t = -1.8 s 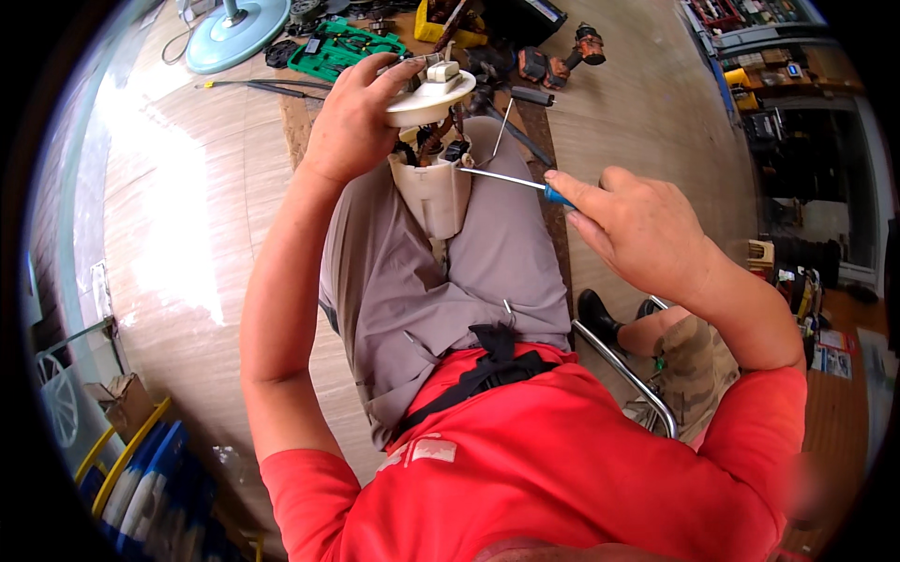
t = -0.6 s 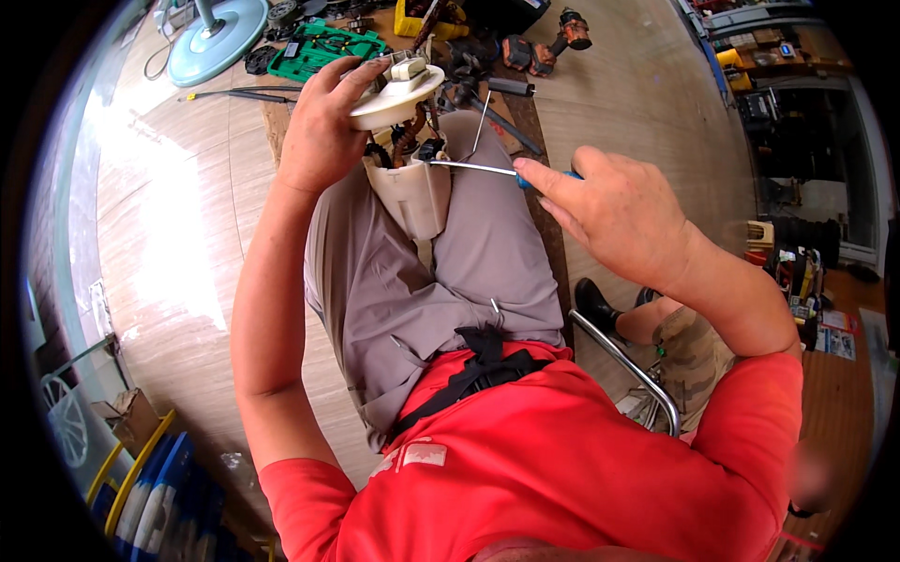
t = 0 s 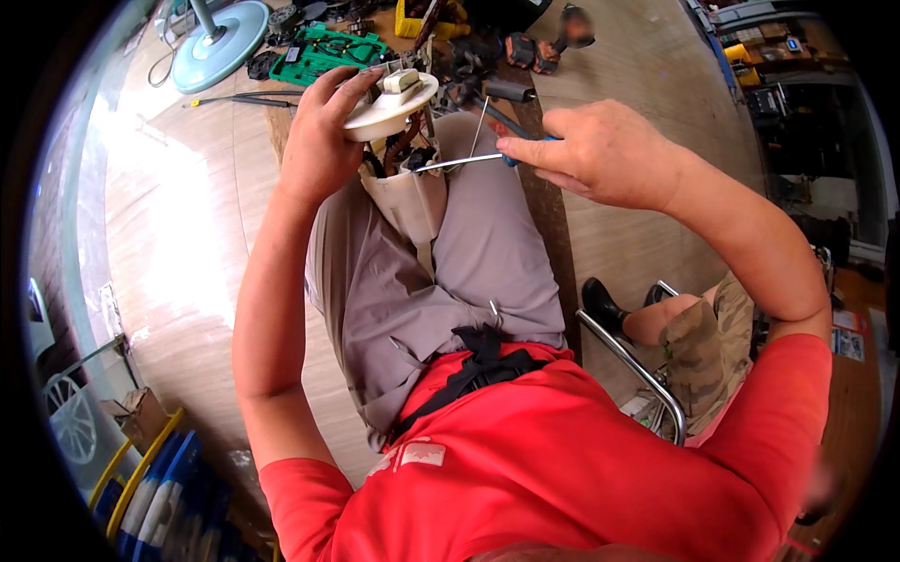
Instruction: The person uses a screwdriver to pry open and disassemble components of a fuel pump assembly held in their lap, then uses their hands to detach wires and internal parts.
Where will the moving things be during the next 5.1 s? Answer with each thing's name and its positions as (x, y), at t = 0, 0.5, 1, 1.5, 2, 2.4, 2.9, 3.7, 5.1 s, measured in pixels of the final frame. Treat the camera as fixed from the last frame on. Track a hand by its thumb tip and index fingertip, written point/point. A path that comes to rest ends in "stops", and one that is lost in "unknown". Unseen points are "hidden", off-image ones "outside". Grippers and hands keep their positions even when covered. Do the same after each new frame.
blue-handled screwdriver: (503, 156) (510, 176) (516, 177) (511, 174) (471, 156) (429, 149) (476, 167) (473, 236) (460, 217)
left hand: (352, 118)/(375, 68) (352, 117)/(387, 63) (346, 120)/(383, 63) (349, 121)/(373, 70) (343, 146)/(343, 97) (334, 152)/(318, 99) (354, 124)/(339, 79) (365, 120)/(351, 76) (390, 153)/(380, 157)
right hand: (550, 170)/(513, 150) (547, 200)/(521, 168) (549, 205)/(525, 171) (553, 199)/(524, 163) (471, 188)/(486, 168) (431, 190)/(456, 178) (483, 194)/(478, 187) (468, 246)/(458, 241) (452, 208)/(439, 177)

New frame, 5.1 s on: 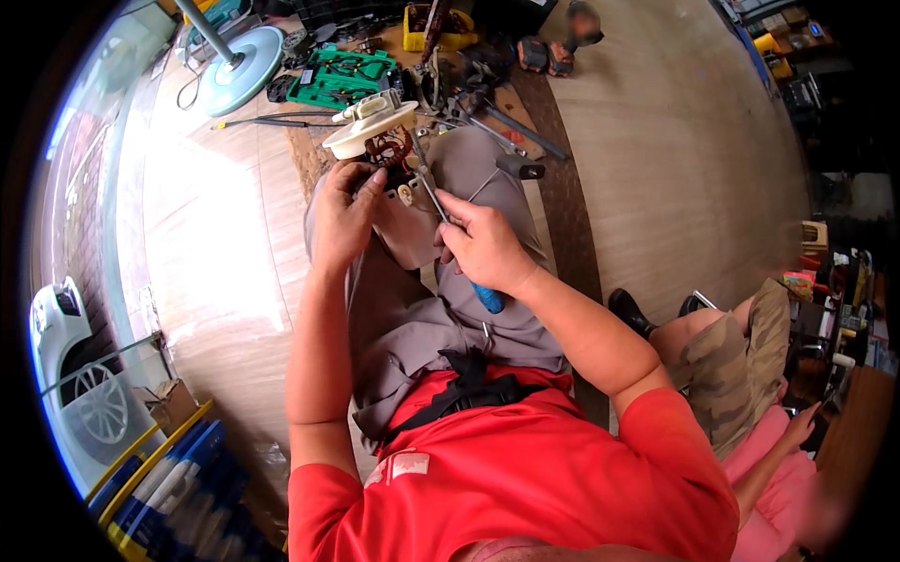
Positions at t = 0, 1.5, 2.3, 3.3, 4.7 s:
white fuel pump assembly: (391, 174) (397, 184) (403, 182) (414, 198) (411, 198)
blue-handled screwdriver: (453, 233) (455, 240) (452, 231) (482, 219) (483, 222)
left hand: (380, 173)/(375, 177) (386, 183)/(385, 180) (391, 185)/(394, 180) (404, 241)/(404, 215) (408, 232)/(404, 220)

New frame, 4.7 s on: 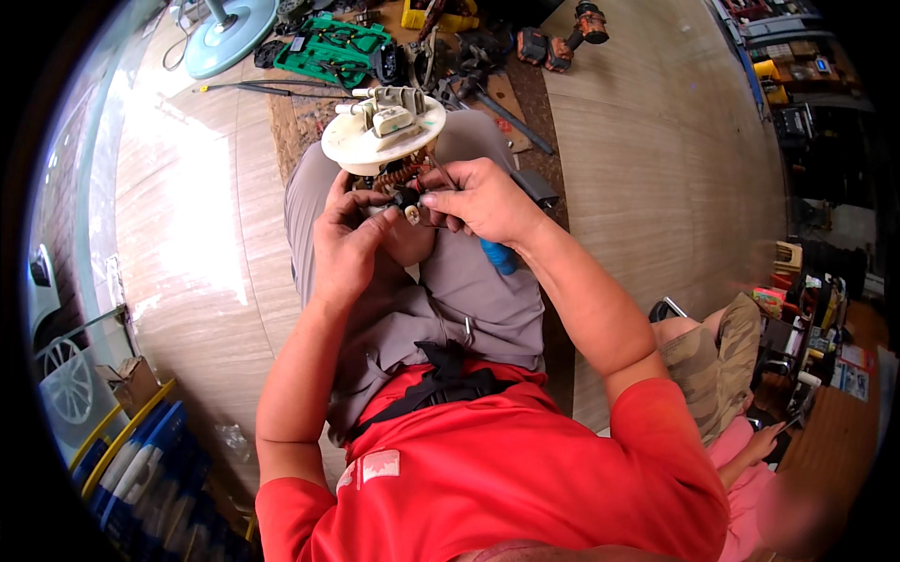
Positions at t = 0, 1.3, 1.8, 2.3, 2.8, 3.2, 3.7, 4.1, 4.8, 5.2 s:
white fuel pump assembly: (397, 178) (396, 172) (394, 164) (395, 162) (397, 161) (396, 159) (397, 157) (400, 161) (397, 159) (404, 170)
blue-handled screwdriver: (471, 211) (462, 211) (458, 203) (461, 199) (462, 234) (467, 246) (467, 239) (472, 249) (467, 241) (481, 257)
left hand: (390, 215)/(387, 202) (386, 201)/(386, 190) (379, 185)/(383, 182) (382, 181)/(377, 166) (395, 181)/(397, 164) (399, 173)/(398, 164) (400, 176)/(398, 166) (397, 185)/(397, 169) (402, 180)/(402, 171) (375, 208)/(385, 181)
right hand: (424, 199)/(411, 192) (423, 188)/(416, 182) (420, 175)/(418, 170) (421, 172)/(420, 168) (444, 195)/(440, 227) (436, 204)/(437, 231) (424, 186)/(434, 210) (429, 207)/(444, 233) (429, 192)/(431, 220) (448, 217)/(444, 218)

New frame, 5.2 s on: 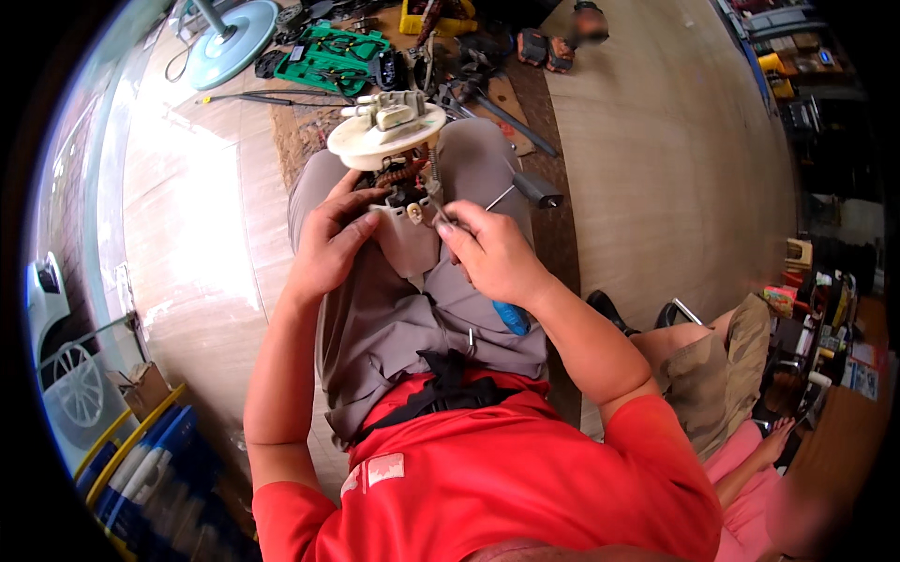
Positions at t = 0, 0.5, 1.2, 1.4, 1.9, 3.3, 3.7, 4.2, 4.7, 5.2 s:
white fuel pump assembly: (399, 180) (402, 176) (410, 193) (415, 198) (420, 201) (407, 194) (406, 193) (405, 183) (404, 178) (396, 187)
blue-handled screwdriver: (478, 266) (460, 281) (471, 292) (475, 294) (485, 297) (488, 248) (486, 239) (498, 266) (462, 306) (503, 261)
left hand: (371, 219)/(382, 192) (391, 219)/(389, 188) (414, 249)/(402, 224) (420, 251)/(404, 228) (422, 258)/(409, 232) (411, 241)/(401, 220) (408, 238)/(405, 218) (399, 212)/(395, 200) (384, 188)/(389, 182) (382, 189)/(384, 186)
right hand: (443, 227)/(440, 227) (423, 221)/(413, 245) (432, 251)/(430, 270) (440, 257)/(437, 272) (450, 265)/(444, 268) (447, 226)/(441, 207) (438, 220)/(436, 209) (468, 220)/(452, 217) (478, 353)/(478, 300) (534, 301)/(538, 275)

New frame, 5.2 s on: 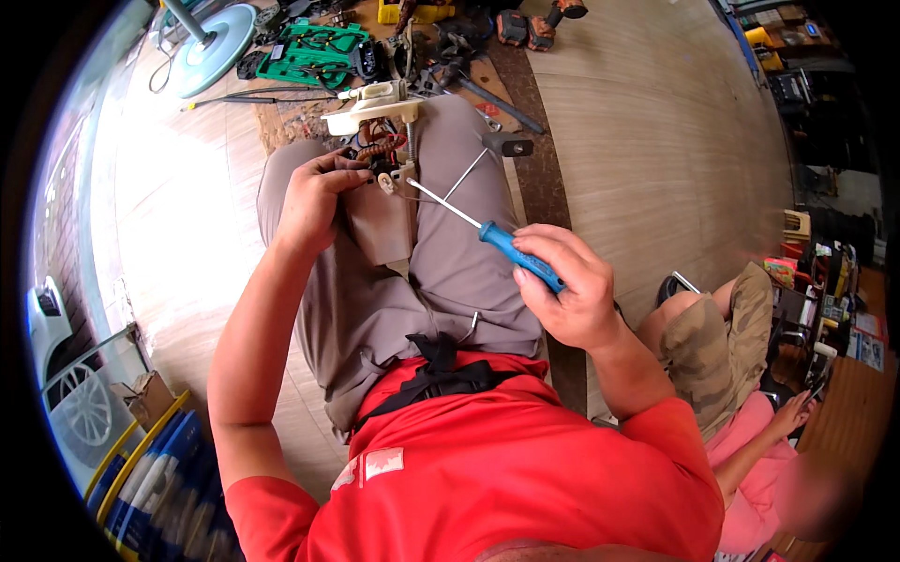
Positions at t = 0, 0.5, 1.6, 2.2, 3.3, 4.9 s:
white fuel pump assembly: (377, 169) (389, 165) (384, 164) (380, 163) (379, 187) (373, 181)
blue-handled screwdriver: (485, 230) (454, 225) (450, 234) (446, 228) (491, 267) (490, 255)
left hand: (362, 171)/(365, 168) (371, 169)/(377, 165) (364, 172)/(363, 167) (354, 169)/(356, 164) (379, 230)/(374, 226) (377, 221)/(370, 195)
right hand: (521, 270)/(522, 241) (499, 262)/(489, 245) (473, 268)/(464, 231) (474, 256)/(463, 228) (515, 303)/(510, 259) (512, 293)/(509, 250)

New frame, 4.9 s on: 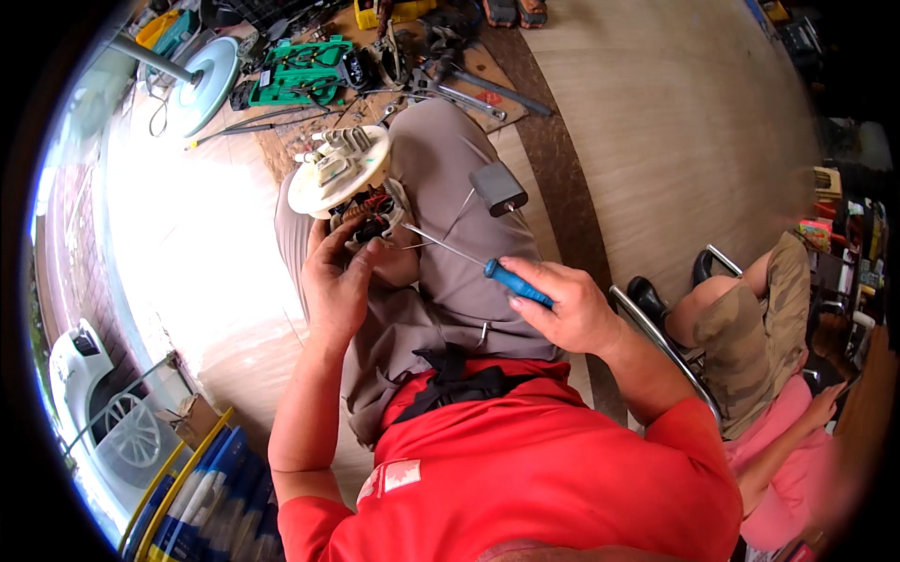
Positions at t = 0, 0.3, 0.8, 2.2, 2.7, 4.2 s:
blue-handled screwdriver: (488, 267) (483, 271) (484, 266) (479, 226) (472, 225) (468, 265)
left hand: (371, 245)/(362, 219) (371, 237)/(360, 221) (373, 235)/(362, 223) (385, 234)/(369, 219) (385, 239)/(368, 222) (374, 227)/(355, 218)
right hand: (516, 304)/(508, 259) (512, 307)/(503, 264) (513, 303)/(504, 258) (531, 248)/(507, 222) (522, 240)/(503, 221) (498, 293)/(484, 261)

